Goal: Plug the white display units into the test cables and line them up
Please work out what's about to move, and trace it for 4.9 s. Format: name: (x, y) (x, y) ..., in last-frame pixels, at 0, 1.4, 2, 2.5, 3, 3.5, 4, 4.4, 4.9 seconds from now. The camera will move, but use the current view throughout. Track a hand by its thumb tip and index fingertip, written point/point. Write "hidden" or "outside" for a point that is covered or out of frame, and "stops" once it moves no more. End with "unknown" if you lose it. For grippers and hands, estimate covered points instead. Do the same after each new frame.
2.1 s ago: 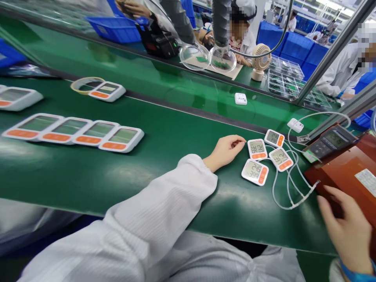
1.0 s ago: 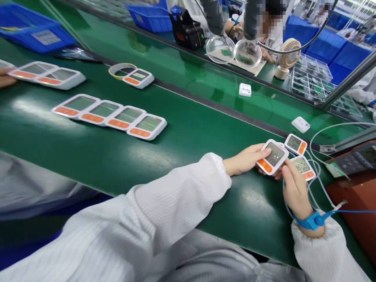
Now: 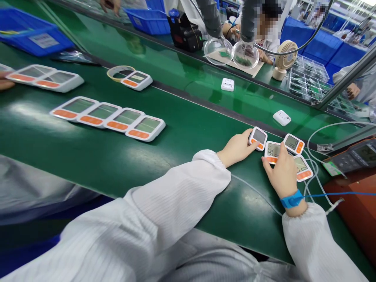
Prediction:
white display unit with orange buttons: (258, 139) (254, 136) (244, 130) (242, 132) (236, 128) (231, 124) (228, 124) stops
white display unit with orange buttons: (272, 152) (270, 149) (244, 134) stops
white display unit with orange buttons: (302, 168) (302, 168) (293, 172) (273, 158) (254, 125) (259, 142) stops
white display unit with orange buttons: (293, 143) (293, 143) (293, 143) (293, 143) (293, 143) (292, 143) (273, 156) (269, 158) (213, 103)
thin translucent test cable: hidden hidden hidden hidden (274, 164) (283, 153) stops
thin translucent test cable: hidden hidden hidden hidden hidden hidden hidden (307, 174) (264, 162)
left hand: (257, 143)/(254, 133) (269, 156)/(270, 144) (241, 129)/(239, 130) (274, 167)/(276, 159) (253, 136)/(254, 129) (228, 118)/(227, 125) (274, 155)/(275, 158) (275, 170)/(274, 159) (212, 105)/(214, 101)
right hand: (265, 157)/(282, 143) (278, 161)/(279, 161) (286, 165)/(294, 168) (285, 159)/(275, 159) (277, 162)/(276, 160) (287, 149)/(298, 140) (285, 156)/(276, 152) (277, 165)/(278, 171) (269, 159)/(269, 163)

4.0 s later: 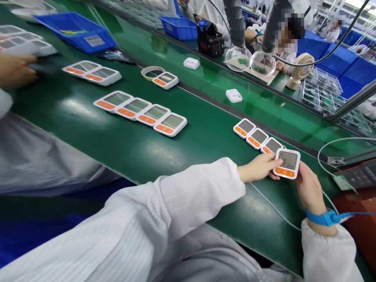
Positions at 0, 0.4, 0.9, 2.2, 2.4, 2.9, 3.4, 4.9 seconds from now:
white display unit with orange buttons: (244, 128) (244, 128) (244, 128) (264, 102) (267, 101) (277, 95) stops
white display unit with orange buttons: (257, 138) (257, 138) (257, 138) (257, 138) (257, 138) (249, 135) hidden (258, 92)
white display unit with orange buttons: (271, 146) (271, 146) (271, 146) (271, 146) (271, 146) (259, 143) (273, 105) (267, 98)
white display unit with orange buttons: (287, 163) (286, 165) (233, 107) (252, 95) (255, 96) (267, 90) stops
white display unit with orange buttons: (170, 124) (170, 124) (170, 124) (170, 124) (170, 124) (170, 124) (170, 124) (277, 145)
thin translucent test cable: hidden (318, 185) (274, 168) (272, 168) (272, 167) (271, 167) (271, 167) (284, 158)
left hand: (287, 163)/(286, 165) (288, 177)/(286, 166) (231, 109)/(232, 106) (263, 109)/(258, 98) (272, 111)/(263, 105) (259, 153)/(256, 135) (275, 113)/(270, 101) (279, 136)/(275, 132)
right hand: (298, 165)/(287, 159) (288, 172)/(287, 178) (280, 165)/(278, 169) (280, 167)/(276, 170) (280, 167)/(276, 170) (278, 167)/(276, 170) (279, 168)/(276, 170) (289, 163)/(282, 159)

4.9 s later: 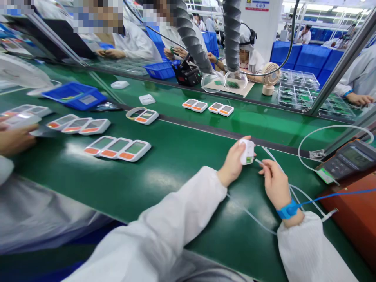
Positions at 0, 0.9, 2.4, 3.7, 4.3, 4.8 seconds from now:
white display unit with orange buttons: (247, 152) (257, 164) (255, 161) (267, 162) stops
thin translucent test cable: (260, 162) (268, 167) (262, 158) (301, 192) (304, 194) (304, 194)
left hand: (244, 143)/(248, 139) (261, 156)/(266, 154) (259, 152)/(256, 143) (270, 172)/(271, 157) stops
right hand: (265, 167)/(259, 163) (265, 165)/(263, 166) (255, 173)/(264, 156) (270, 163)/(276, 151) stops

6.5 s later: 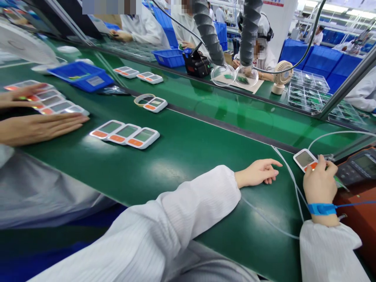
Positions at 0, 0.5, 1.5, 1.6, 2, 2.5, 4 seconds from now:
white display unit with orange buttons: (143, 138) (143, 138) (195, 137) (216, 136) (258, 157) (260, 161) (264, 167)
thin translucent test cable: (292, 178) (265, 164) (257, 172) (253, 165) (261, 174) (268, 171) (277, 173)
thin translucent test cable: (298, 200) (260, 162) (251, 202) stops
left hand: (280, 173)/(282, 167) (248, 138)/(250, 137) (204, 139)/(196, 130) (221, 138)/(216, 129) (265, 154)/(261, 147) (266, 155)/(264, 151) (271, 159)/(275, 156)
right hand: (307, 165)/(316, 157) (273, 172)/(272, 171) (265, 174)/(263, 171) (261, 177)/(258, 172) (268, 175)/(261, 169) (271, 170)/(271, 173) (272, 169)/(270, 172)

